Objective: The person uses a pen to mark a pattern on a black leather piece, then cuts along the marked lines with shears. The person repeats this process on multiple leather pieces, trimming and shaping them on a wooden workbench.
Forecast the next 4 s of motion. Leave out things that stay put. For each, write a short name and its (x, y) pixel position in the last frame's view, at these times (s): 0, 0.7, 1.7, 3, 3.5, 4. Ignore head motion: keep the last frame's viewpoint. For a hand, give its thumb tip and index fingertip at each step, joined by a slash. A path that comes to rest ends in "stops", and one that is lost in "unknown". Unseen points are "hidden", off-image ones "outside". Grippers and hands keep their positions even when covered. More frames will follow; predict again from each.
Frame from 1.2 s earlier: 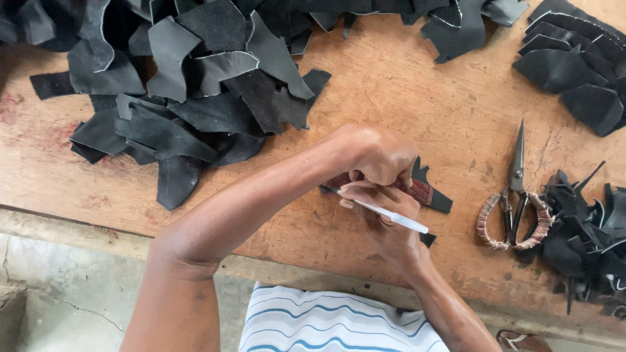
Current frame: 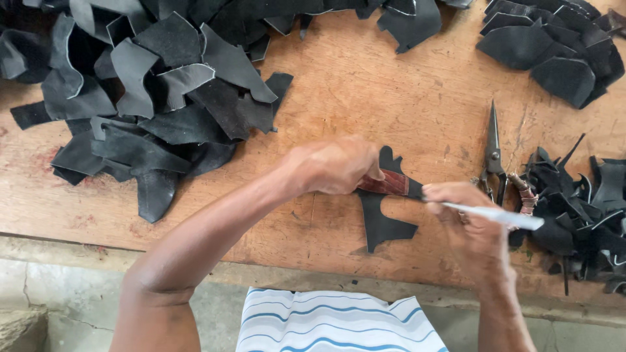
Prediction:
white ballpoint pen: (484, 212) (425, 119) stops
metal shears with wrapped handles: (495, 171) (495, 171) (495, 171) (499, 171) (499, 172) (519, 176)
reddish-brown leather template strip: (377, 181) (368, 178) (365, 184) (345, 99) stops
black leather piece with U-shaped notch: (378, 206) (378, 206) (378, 206) (378, 206) (378, 206) (380, 189)
left hand: (354, 174)/(372, 174) (333, 188)/(375, 174) (356, 179)/(361, 169) (343, 159)/(349, 140) (336, 143)/(342, 131) (361, 183)/(366, 146)
right hand: (433, 201)/(430, 196) (449, 165)/(463, 144) (468, 206)/(492, 192) (471, 209)/(494, 191) (471, 211)/(495, 195) (495, 203)/(502, 192)

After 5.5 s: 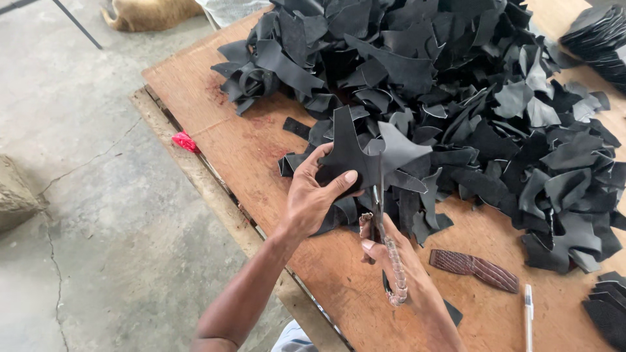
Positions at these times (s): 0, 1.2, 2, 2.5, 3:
metal shears with wrapped handles: (379, 223) (403, 248) outside outside outside
black leather piece with U-shaped notch: (364, 158) (399, 172) outside (456, 351) (548, 270)
left hand: (353, 172)/(349, 147) (377, 182)/(385, 160) (468, 338)/(496, 348) (456, 328)/(475, 335) (494, 258)/(501, 242)
right hand: (365, 243)/(363, 229) (389, 261)/(388, 256) outside outside outside

